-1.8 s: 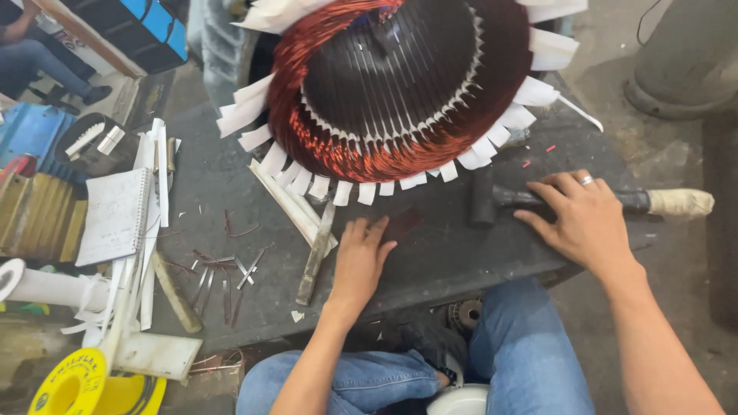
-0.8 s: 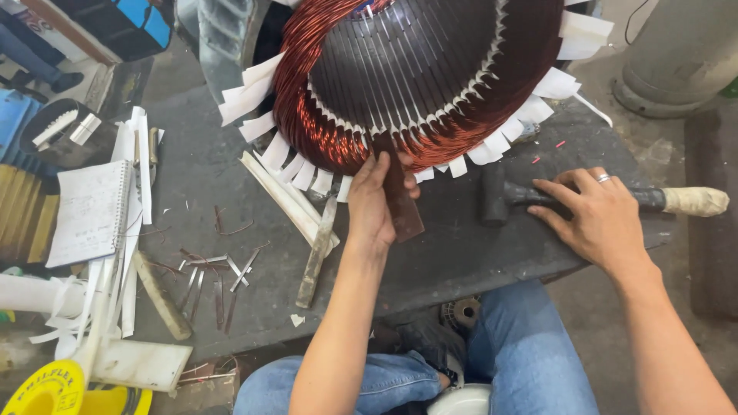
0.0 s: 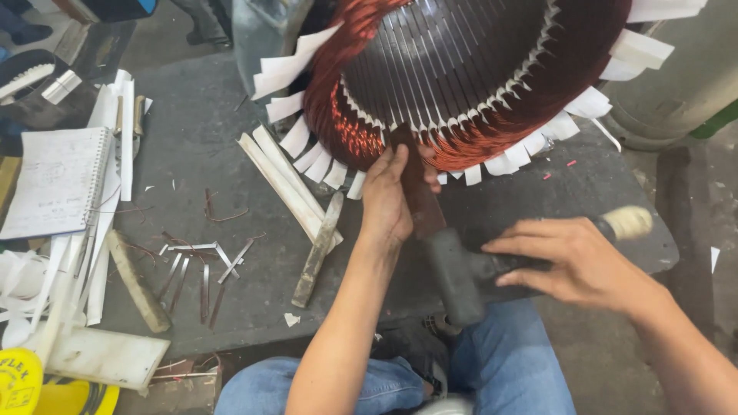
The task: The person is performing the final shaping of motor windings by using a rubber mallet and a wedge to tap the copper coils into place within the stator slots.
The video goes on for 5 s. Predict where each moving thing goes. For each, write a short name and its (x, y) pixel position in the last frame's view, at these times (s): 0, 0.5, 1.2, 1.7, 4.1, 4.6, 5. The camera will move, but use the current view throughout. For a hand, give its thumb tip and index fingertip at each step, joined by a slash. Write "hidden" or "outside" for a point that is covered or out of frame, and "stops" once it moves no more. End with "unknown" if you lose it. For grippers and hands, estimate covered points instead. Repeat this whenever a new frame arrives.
black rubber mallet with taped handle: (525, 256) (505, 269) (536, 290) (517, 254) hidden hidden hidden
flat dark brown wedge plate: (417, 184) (416, 180) (415, 169) (415, 163) (379, 216) (395, 210) (399, 218)
left hand: (403, 146)/(415, 146) (403, 148)/(410, 153) (392, 142)/(410, 142) (394, 142)/(416, 141) (398, 235)/(409, 229) (421, 255)/(409, 220) (428, 262)/(412, 242)
right hand: (499, 286)/(485, 250) (482, 303)/(471, 260) (518, 320)/(501, 278) (496, 276)/(492, 240) unknown

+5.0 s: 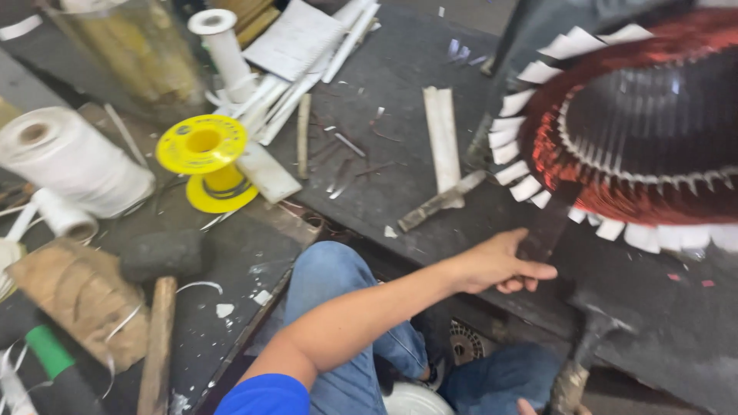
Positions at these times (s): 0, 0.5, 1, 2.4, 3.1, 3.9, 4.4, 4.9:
black rubber mallet with taped handle: hidden (712, 242) (607, 85) (673, 281) outside (687, 311) (649, 278) (670, 279)
flat dark brown wedge plate: (549, 225) (588, 173) (591, 143) (524, 228) (593, 158) (535, 264) (527, 245) (527, 245)
thin dark slot strip: (372, 171) (372, 171) (372, 171) (372, 171) (372, 171) (372, 171) (372, 171) (391, 167)
left hand: (556, 273)/(542, 253) (596, 194)/(600, 205) (593, 164)/(597, 170) (496, 236)/(474, 251) (574, 175)/(588, 176) (516, 254)/(491, 262) (387, 130)/(385, 129) (386, 174)/(380, 171)

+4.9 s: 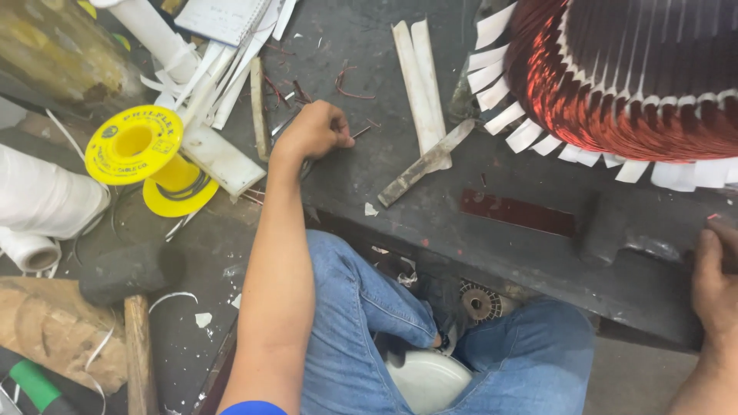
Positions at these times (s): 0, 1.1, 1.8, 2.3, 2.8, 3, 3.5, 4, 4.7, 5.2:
flat dark brown wedge plate: (518, 213) (518, 213) (518, 213) (518, 213) (518, 213) (518, 213) (518, 213) (518, 213) (518, 213) (536, 221)
thin dark slot strip: (356, 134) (623, 115) hidden hidden hidden hidden hidden hidden hidden hidden
left hand: (351, 143)/(343, 141) (495, 147)/(492, 146) (487, 139)/(461, 89) (487, 138)/(465, 86) (482, 140)/(472, 99) (480, 138)/(470, 103) (484, 135)/(478, 109) (475, 140)/(471, 128) (540, 230)/(539, 204) (526, 235)/(530, 204)
right hand: (711, 236)/(709, 224) (612, 121)/(618, 98) (587, 108)/(584, 87) (579, 92)/(575, 90) (579, 100)/(577, 103) (580, 86)/(586, 95) (573, 94)/(596, 70) (591, 77)/(598, 72) (659, 279)/(687, 245) (666, 274)/(689, 246)

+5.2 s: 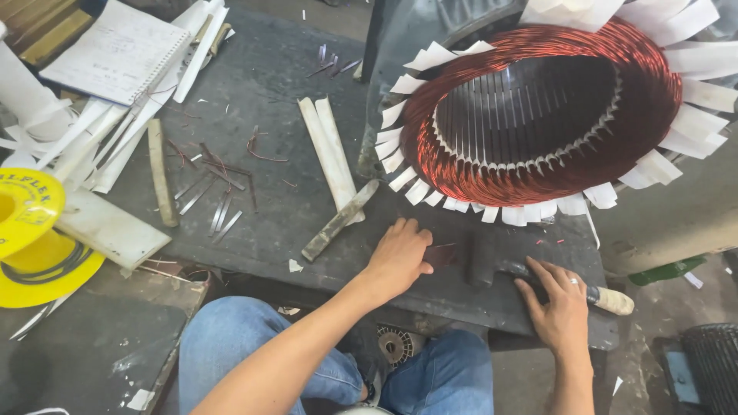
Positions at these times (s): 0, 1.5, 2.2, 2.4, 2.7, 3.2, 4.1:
black rubber mallet with taped handle: (540, 278) (540, 278) (535, 313) (523, 275) (518, 282) (516, 288) (549, 296)
flat dark brown wedge plate: (436, 254) (458, 188) (460, 187) (458, 187) (457, 185) (457, 185) (462, 194)
left hand: (427, 268)/(426, 243) (456, 182)/(469, 190) (462, 183)/(467, 190) (459, 181)/(468, 183) (460, 179)/(468, 181) (458, 179)/(467, 179) (460, 187)/(470, 190)
right hand: (521, 283)/(528, 261) (515, 281)/(530, 258) (523, 323)/(524, 293) (509, 288)/(515, 259) (502, 298)/(505, 268) (503, 303)/(507, 274) (530, 308)/(538, 278)

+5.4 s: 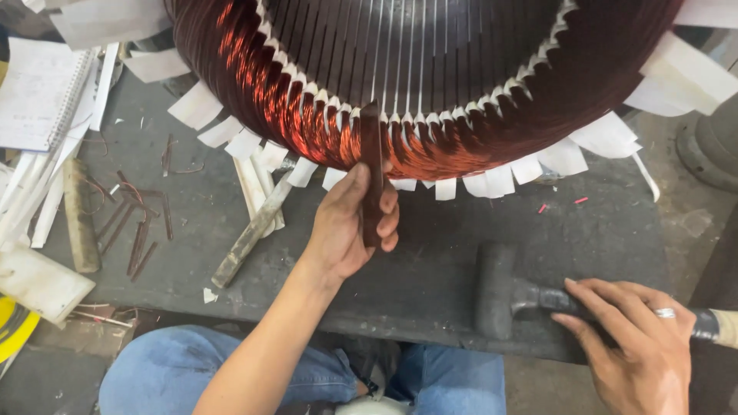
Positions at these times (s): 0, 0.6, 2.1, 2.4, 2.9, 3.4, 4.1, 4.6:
black rubber mallet with taped handle: (600, 305) (461, 285) (598, 338) (595, 328) (529, 384) (401, 215) (368, 237) (356, 235)
flat dark brown wedge plate: (371, 173) (374, 164) (356, 239) (353, 230) (395, 133) (390, 92) (403, 96) (404, 94)
left hand: (363, 168)/(391, 168) (368, 158)/(380, 168) (380, 256)/(365, 251) (351, 276)/(370, 233) (398, 167)/(393, 189) (390, 127)/(362, 171) (395, 135)/(390, 150) (393, 132)/(400, 150)
right hand: (562, 310)/(570, 284) (445, 306)/(438, 264) (543, 332)/(553, 306) (607, 353)/(629, 301) outside/(549, 386) (442, 223)/(483, 129) (427, 233)/(443, 162) (415, 227)/(438, 162)

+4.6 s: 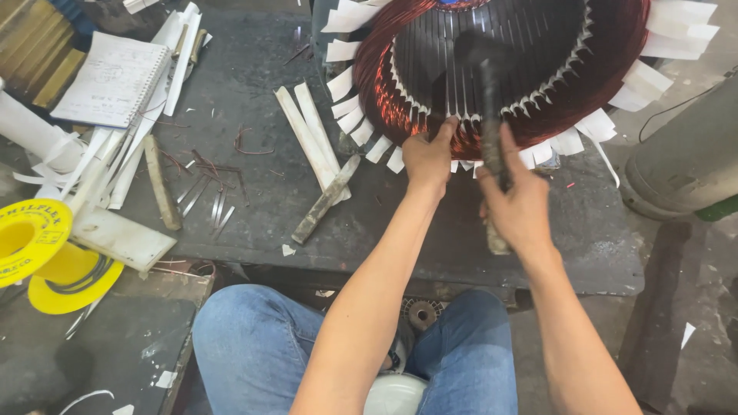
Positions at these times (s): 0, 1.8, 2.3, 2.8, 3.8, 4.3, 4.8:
black rubber mallet with taped handle: (492, 138) (446, 197) stops
flat dark brown wedge plate: (439, 104) (417, 218) stops
thin dark slot strip: hidden hidden (210, 159) (144, 214) (429, 126) (437, 117) hidden
left hand: (453, 118)/(448, 136) (213, 206)/(210, 201) (214, 155)/(216, 155) (150, 220)/(146, 217) (284, 218)/(285, 205) (288, 215)/(289, 202) (286, 212)/(287, 197)

